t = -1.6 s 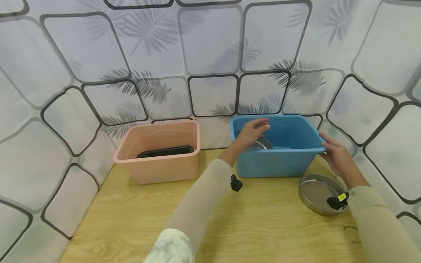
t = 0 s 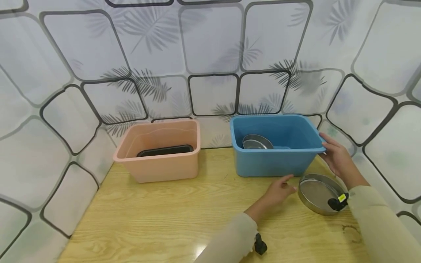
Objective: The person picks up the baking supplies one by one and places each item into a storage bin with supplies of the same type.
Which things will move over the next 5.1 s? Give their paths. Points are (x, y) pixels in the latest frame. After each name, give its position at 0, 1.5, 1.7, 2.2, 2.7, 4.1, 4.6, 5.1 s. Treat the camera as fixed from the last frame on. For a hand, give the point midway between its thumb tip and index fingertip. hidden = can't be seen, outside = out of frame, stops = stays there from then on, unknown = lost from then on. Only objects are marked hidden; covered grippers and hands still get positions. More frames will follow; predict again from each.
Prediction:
round steel cake pan: (322, 194) (323, 193) (322, 192) (317, 192) (310, 193) (278, 184) (273, 165) (262, 145)
left hand: (295, 181) (307, 184) (306, 184) (301, 180) (293, 181) (259, 173) (253, 157) (245, 138)

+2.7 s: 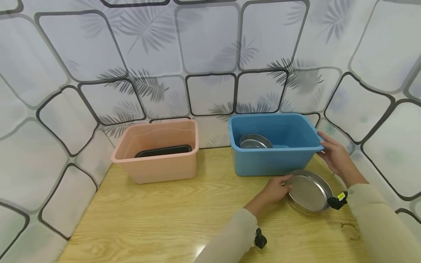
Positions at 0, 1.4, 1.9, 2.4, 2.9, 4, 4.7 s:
round steel cake pan: (309, 191) (276, 183) (271, 164) (260, 144) (254, 130) (263, 133) (260, 139)
left hand: (292, 180) (257, 172) (251, 156) (243, 137) (239, 124) (253, 125) (253, 132)

